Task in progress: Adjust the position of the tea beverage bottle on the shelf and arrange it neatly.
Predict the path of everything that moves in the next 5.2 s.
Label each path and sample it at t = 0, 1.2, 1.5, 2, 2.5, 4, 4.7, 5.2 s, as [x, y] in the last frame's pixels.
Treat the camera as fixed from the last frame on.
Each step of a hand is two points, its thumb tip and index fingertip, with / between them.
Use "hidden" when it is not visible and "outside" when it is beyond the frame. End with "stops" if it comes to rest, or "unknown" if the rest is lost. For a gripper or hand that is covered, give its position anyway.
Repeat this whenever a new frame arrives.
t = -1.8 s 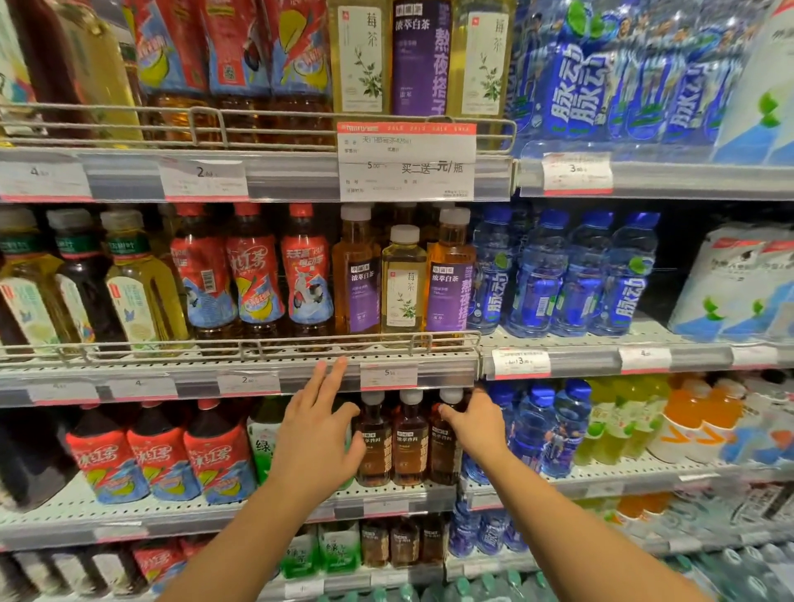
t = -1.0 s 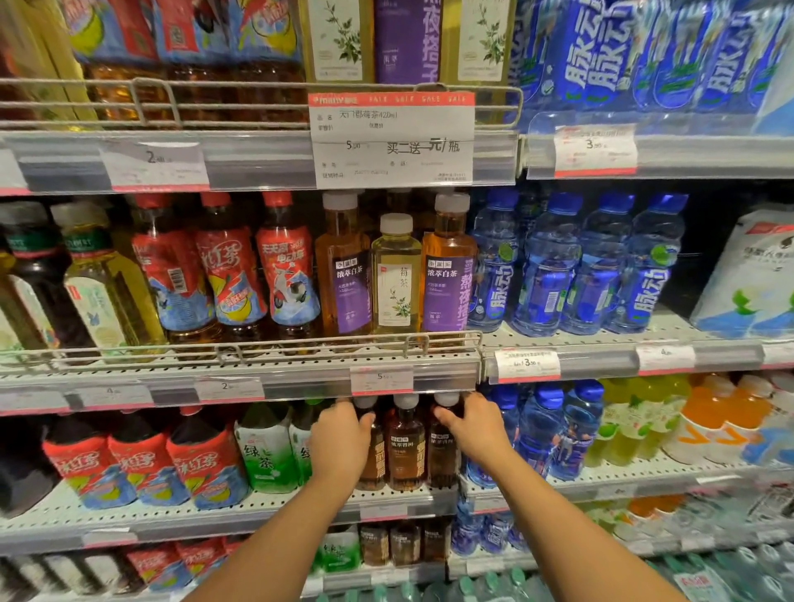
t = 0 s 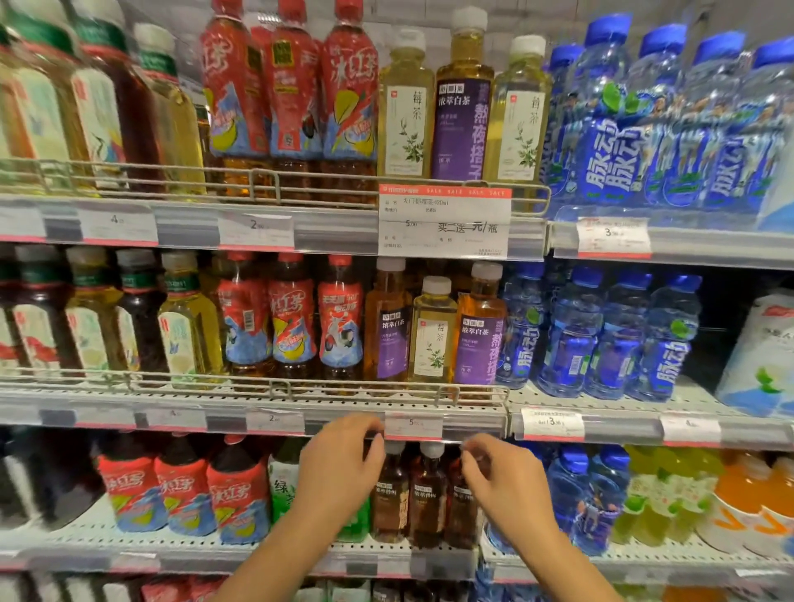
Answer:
pale yellow tea bottle with white leaf label: [432, 335] [434, 354] [443, 351] [467, 342] [503, 310] [600, 235] [573, 177] [521, 74]
amber tea bottle with purple label: [463, 112] [463, 112] [463, 112] [463, 112] [463, 112] [463, 122] [404, 173] [395, 295]
left hand: [380, 434]/[386, 425] [402, 274]/[382, 276] [397, 277]/[379, 274] [408, 285]/[389, 271] [427, 235]/[428, 241] [520, 34]/[476, 24] outside/[465, 17] [444, 199]/[418, 194]
right hand: [464, 454]/[461, 457] [418, 330]/[438, 295] [436, 317]/[457, 290] [468, 294]/[486, 279] [509, 219]/[522, 212] [649, 78]/[647, 95] [593, 21]/[619, 46] outside

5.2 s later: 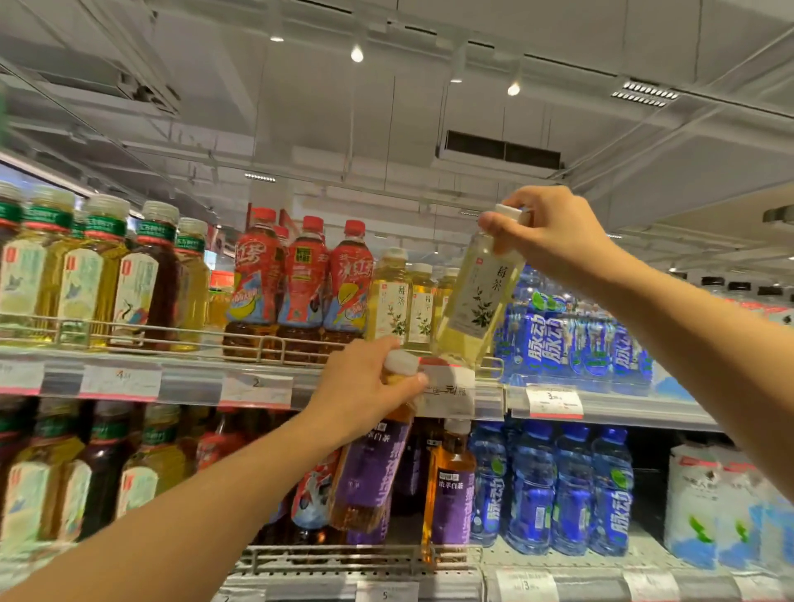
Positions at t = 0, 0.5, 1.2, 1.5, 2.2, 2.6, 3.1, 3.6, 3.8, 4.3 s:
pale yellow tea bottle with white leaf label: [479, 292] [440, 294] [435, 309] [428, 304] stops
amber tea bottle with purple label: [376, 449] [362, 458] [365, 460] [375, 460] [428, 492] [426, 486] [409, 494] [410, 487] stops
left hand: [428, 376]/[404, 366] [408, 385]/[401, 360] [408, 386]/[402, 360] [417, 381]/[405, 364] [429, 421]/[415, 405] [376, 449]/[368, 431] [375, 455]/[355, 431] [370, 458]/[355, 439] [371, 458]/[357, 441] [369, 456]/[354, 447]
right hand: [481, 213]/[498, 227] [426, 234]/[447, 240] [422, 268]/[436, 259] [435, 338]/[444, 338] [426, 481]/[426, 439] [423, 475]/[436, 433] [399, 490]/[424, 439] [403, 470]/[429, 453] [404, 468]/[420, 435] [406, 473]/[419, 447]

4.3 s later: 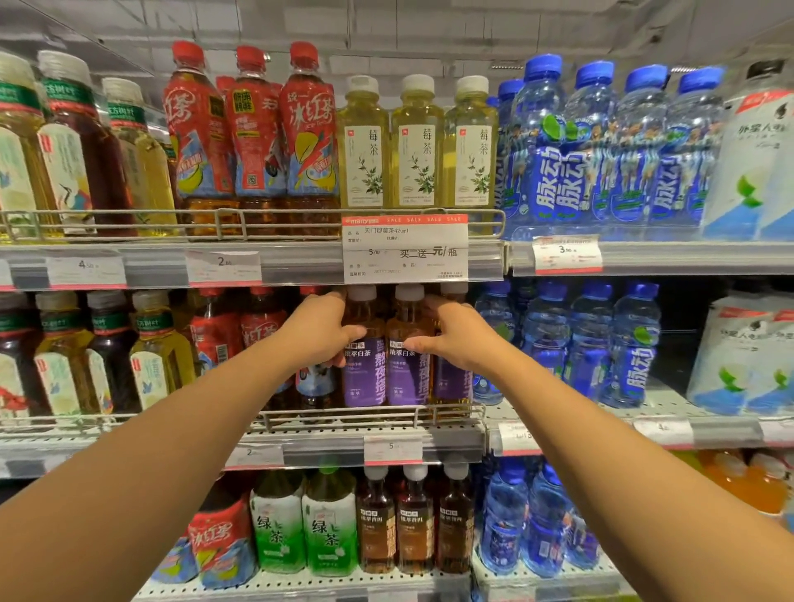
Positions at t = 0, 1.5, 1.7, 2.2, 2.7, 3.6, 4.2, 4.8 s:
left hand: [361, 328]/[345, 322] [359, 328]/[352, 317] [352, 333]/[345, 297] [411, 560]/[401, 533] outside outside outside [14, 489]/[35, 435]
right hand: [399, 342]/[417, 318] [458, 377]/[465, 349] [468, 386]/[475, 348] [484, 554]/[467, 503] outside [88, 587]/[115, 482] [166, 519]/[182, 474] [83, 407]/[113, 369]

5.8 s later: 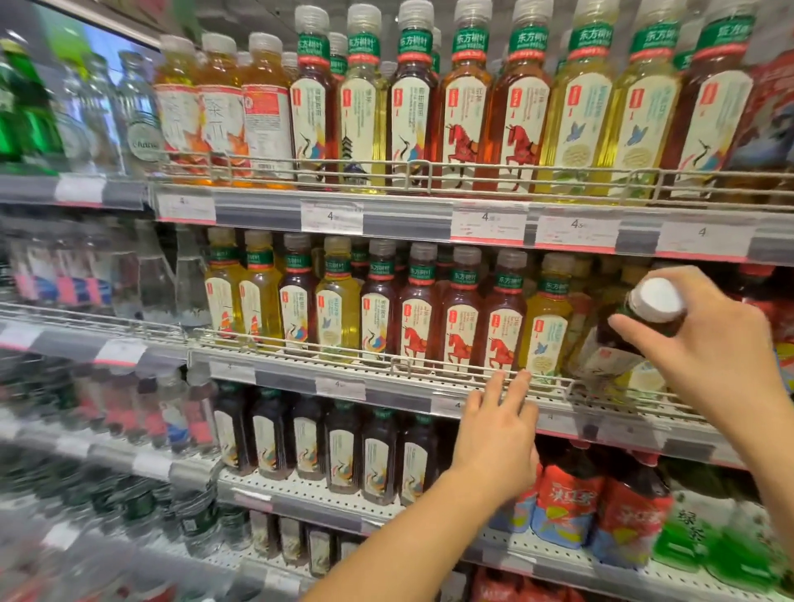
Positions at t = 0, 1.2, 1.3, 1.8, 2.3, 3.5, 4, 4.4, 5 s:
dark tea bottle with green neck and crane label: [623, 335] [596, 399] [598, 401] [585, 410] [587, 415] [573, 413] [523, 412] [480, 418] [375, 423]
dark tea bottle with green neck and crane label: [298, 300] [301, 298] [300, 298] [297, 299] [301, 301] [301, 300] [285, 298] [249, 311] [306, 483]
left hand: [528, 442]/[526, 404] [316, 269]/[287, 274] [315, 269]/[284, 277] [315, 269]/[292, 272] [313, 271]/[283, 261] [315, 265]/[292, 259] [300, 275]/[279, 259] [259, 271]/[242, 255] [358, 438]/[358, 403]
right hand: [610, 324]/[644, 289] [620, 387]/[642, 366] [619, 388]/[644, 365] [600, 401]/[624, 373] [607, 404]/[631, 367] [593, 397]/[611, 370] [539, 397]/[561, 372] [487, 403]/[507, 374] [352, 395]/[373, 363]

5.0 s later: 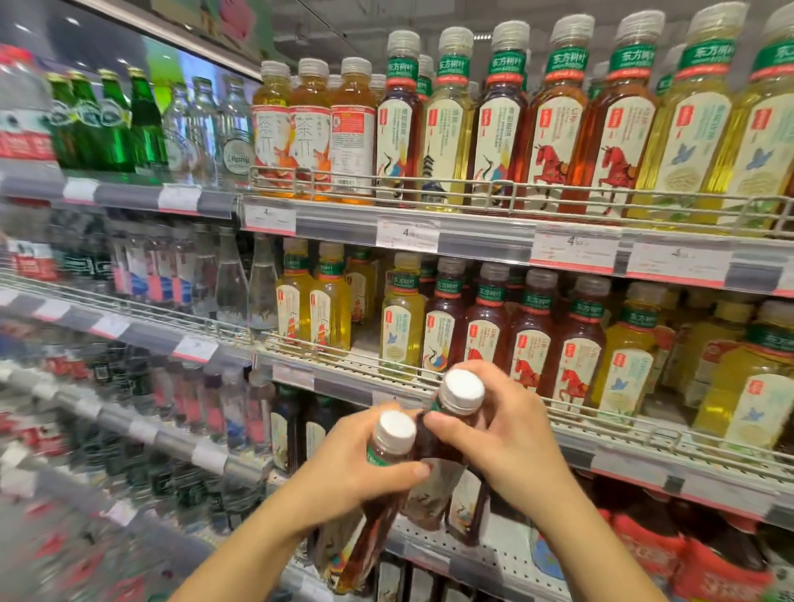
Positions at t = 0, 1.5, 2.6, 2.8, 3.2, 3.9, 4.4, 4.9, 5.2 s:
dark tea bottle with green neck and crane label: [440, 449] [540, 449] [615, 481] [626, 481] [635, 486] [680, 508] [686, 514] outside outside
dark tea bottle with green neck and crane label: [366, 503] [362, 313] stops
yellow tea bottle with green neck and bird label: [401, 320] [401, 320] [401, 320] [401, 320] [401, 320] [399, 319] [436, 318] [721, 373] [741, 370]
left hand: [425, 464]/[425, 427] [376, 264]/[354, 251] [338, 271]/[314, 254] [340, 277]/[317, 263] [378, 272]/[347, 261] [412, 283]/[385, 289] [451, 300]/[417, 292] [761, 357]/[715, 324] [782, 343]/[732, 316]
right hand: [425, 420]/[447, 387] [542, 423]/[557, 382] [620, 448]/[636, 404] [635, 451]/[645, 408] [645, 458]/[656, 416] [683, 474]/[704, 429] [693, 487]/[704, 434] outside outside

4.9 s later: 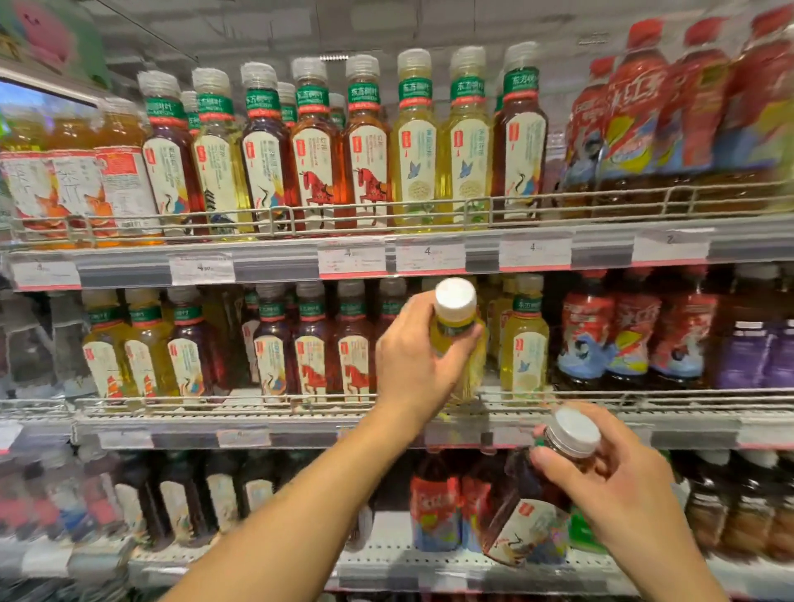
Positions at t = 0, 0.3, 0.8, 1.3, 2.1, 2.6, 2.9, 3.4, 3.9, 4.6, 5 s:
dark tea bottle with green neck and crane label: [537, 492] [585, 506] [606, 514] [605, 530] [415, 480] [267, 373] [217, 345] [226, 349] stops
yellow tea bottle with green neck and bird label: [458, 344] [484, 336] [476, 347] stops
left hand: [473, 326]/[449, 305] [502, 309]/[473, 294] [496, 304]/[465, 325] [499, 308]/[474, 312] [200, 338]/[166, 316] [197, 334]/[159, 305] [194, 339]/[158, 306] [192, 340]/[158, 306] [204, 346]/[167, 310] [199, 323]/[170, 319] [200, 308]/[176, 323]
right hand: [531, 467]/[546, 424] [587, 476]/[605, 437] [616, 482]/[627, 439] [614, 494]/[630, 458] [401, 448]/[420, 416] [258, 336]/[273, 318] [200, 312]/[226, 294] [189, 309]/[225, 322] [189, 332]/[217, 304] [376, 318]/[409, 313] [377, 311]/[405, 320]

